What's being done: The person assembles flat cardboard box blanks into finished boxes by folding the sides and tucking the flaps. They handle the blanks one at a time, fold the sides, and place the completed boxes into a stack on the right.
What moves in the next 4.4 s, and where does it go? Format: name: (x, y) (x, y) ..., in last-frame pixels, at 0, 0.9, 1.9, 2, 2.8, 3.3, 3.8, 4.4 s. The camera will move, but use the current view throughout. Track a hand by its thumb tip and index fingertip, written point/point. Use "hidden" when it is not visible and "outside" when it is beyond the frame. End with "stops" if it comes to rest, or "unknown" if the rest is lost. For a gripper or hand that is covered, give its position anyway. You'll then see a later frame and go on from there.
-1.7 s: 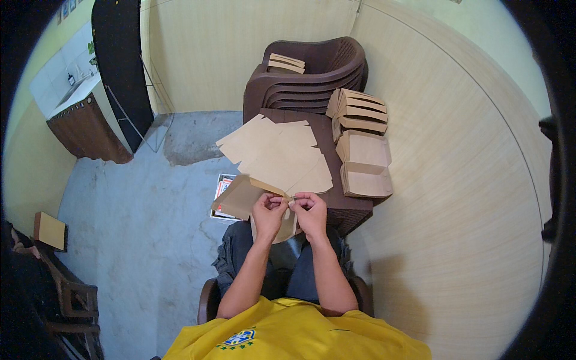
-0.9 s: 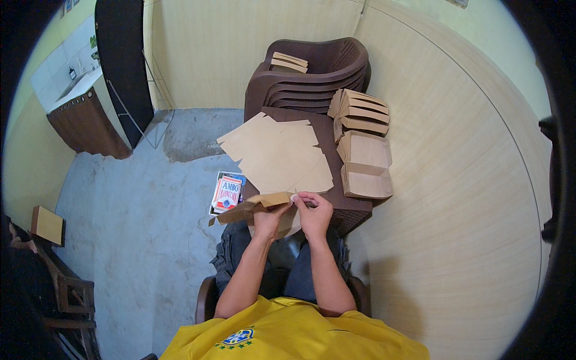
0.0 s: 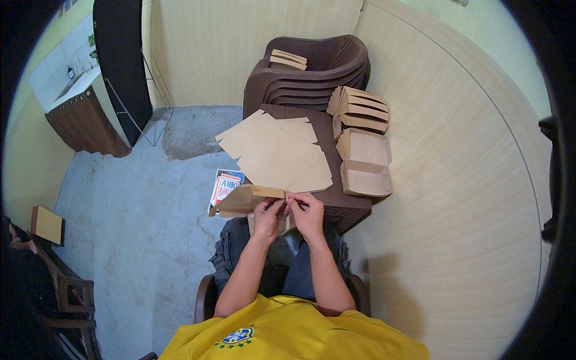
kraft cardboard clamshell box: (253, 205) (269, 195) (262, 205) (267, 210) (275, 213) (269, 211) (259, 210) (268, 214)
left hand: (282, 200)/(281, 194) (279, 194)/(285, 195) (288, 194)/(286, 192) (290, 195)/(289, 193) stops
right hand: (289, 199)/(288, 194) (301, 189)/(301, 183) (296, 193)/(299, 192) (296, 195)/(299, 194) (299, 197)/(301, 196) (298, 202)/(299, 198) (295, 202)/(296, 197) (296, 198)/(298, 196)

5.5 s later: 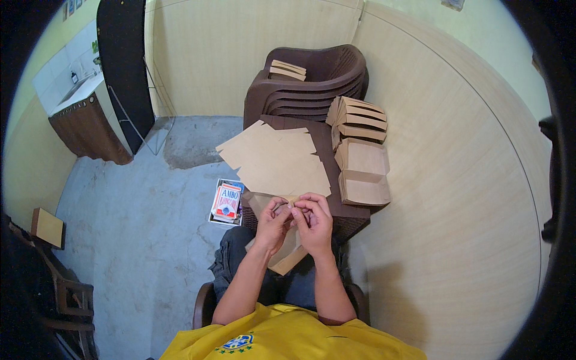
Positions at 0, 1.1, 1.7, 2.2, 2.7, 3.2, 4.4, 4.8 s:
kraft cardboard clamshell box: (277, 229) (264, 205) (294, 192) (278, 188) (267, 193) (264, 189) (263, 192) (263, 194)
left hand: (288, 205)/(288, 201) (292, 213)/(292, 209) (288, 237)/(292, 235) (313, 205)/(310, 192) (297, 213)/(297, 203) stops
right hand: (291, 209)/(296, 203) (294, 219)/(303, 199) (337, 196)/(340, 189) (312, 207)/(320, 198) (313, 204)/(309, 207) (304, 205)/(306, 207) stops

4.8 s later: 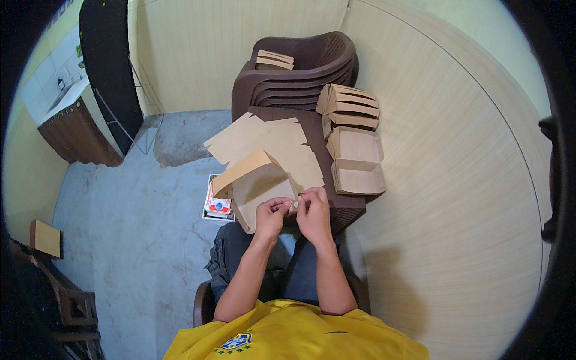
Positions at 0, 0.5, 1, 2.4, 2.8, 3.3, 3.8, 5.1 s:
kraft cardboard clamshell box: (255, 189) (254, 192) (250, 193) (300, 187) (277, 203) (286, 207) (309, 202) (366, 149)
left hand: (289, 202)/(291, 200) (291, 203)/(294, 204) (289, 201)/(292, 203) (271, 235)/(280, 227) (257, 203)/(257, 191) (267, 202)/(268, 194) (294, 223)/(287, 211) (356, 112)/(356, 90)
right hand: (300, 198)/(302, 199) (299, 200)/(302, 201) (294, 204)/(296, 205) (322, 189)/(334, 169) (309, 202)/(311, 183) (298, 213)/(292, 204) (321, 190)/(316, 194) (364, 192)/(360, 183)

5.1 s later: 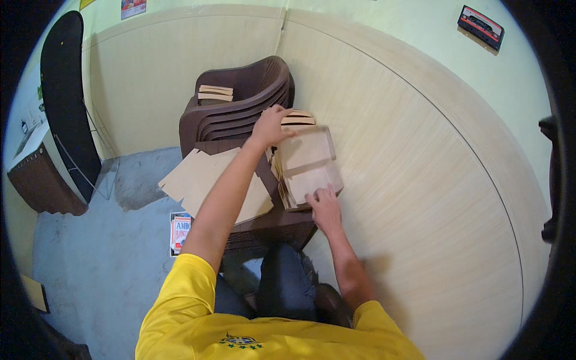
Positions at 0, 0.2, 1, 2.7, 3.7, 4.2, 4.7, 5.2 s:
kraft cardboard clamshell box: (309, 165) (303, 176) stops
flat kraft cardboard box blank: (212, 186) (212, 186) (212, 186) (220, 186) (203, 207) (204, 207) (226, 197) (216, 188)
left hand: (292, 132)/(290, 111) (287, 151)/(279, 134) (288, 193)/(277, 184) (222, 212)/(227, 202) (235, 207)/(231, 190) (227, 200)/(220, 185) (230, 205)/(229, 194) (236, 202)/(234, 193)
right hand: (314, 205)/(309, 198) (305, 211)/(303, 206) (301, 212)/(311, 208) (246, 200)/(254, 191) (229, 220)/(241, 196) (234, 216)/(246, 195) (268, 186)/(268, 184) (230, 207)/(230, 200)

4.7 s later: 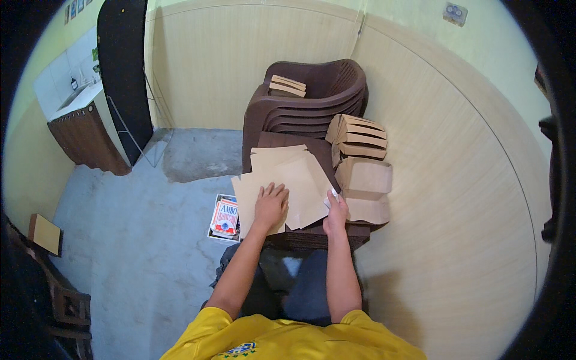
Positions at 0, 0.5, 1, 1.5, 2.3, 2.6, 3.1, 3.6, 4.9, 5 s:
flat kraft cardboard box blank: (286, 193) (278, 183) (278, 192) (279, 195) (282, 191) (291, 188) (299, 188) (271, 188) (270, 197) (270, 197)
left hand: (285, 202)/(286, 190) (292, 199)/(290, 190) (286, 184)/(285, 172) (288, 189)/(288, 174) (263, 175)/(252, 168) (277, 183)/(275, 174) (287, 198)/(288, 185) (266, 189)/(264, 180) (279, 192)/(282, 174) (279, 192)/(281, 174)
right hand: (329, 192)/(328, 189) (287, 204)/(288, 197) (274, 220)/(287, 200) (282, 192)/(300, 178) (294, 229)/(303, 206) (320, 206)/(321, 199) (328, 194)/(321, 188) (278, 220)/(283, 198) (273, 175)/(288, 165) (273, 181)/(289, 170)

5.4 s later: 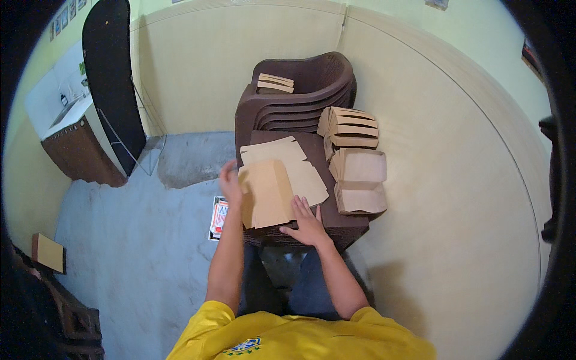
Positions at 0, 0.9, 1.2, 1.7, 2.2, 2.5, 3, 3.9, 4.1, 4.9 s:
flat kraft cardboard box blank: (267, 193) (279, 164) (279, 166) (264, 162) (252, 185) (250, 188) (250, 186) (275, 180) stops
left hand: (238, 174)/(239, 165) (265, 201)/(269, 190) (271, 203)/(271, 198) (276, 192)/(276, 186) (285, 201)/(282, 187) (286, 203)/(281, 187) (281, 199)/(280, 186) (292, 213)/(284, 197) (295, 211)/(287, 198) (288, 188)/(288, 175)
right hand: (280, 228)/(294, 199) (310, 168)/(316, 164) (296, 202)/(297, 193) (291, 184)/(299, 172) (289, 182)/(308, 170) (289, 192)/(304, 187) (283, 186)/(294, 168) (296, 193)/(306, 180) (301, 197)/(313, 189) (289, 206)/(292, 188)

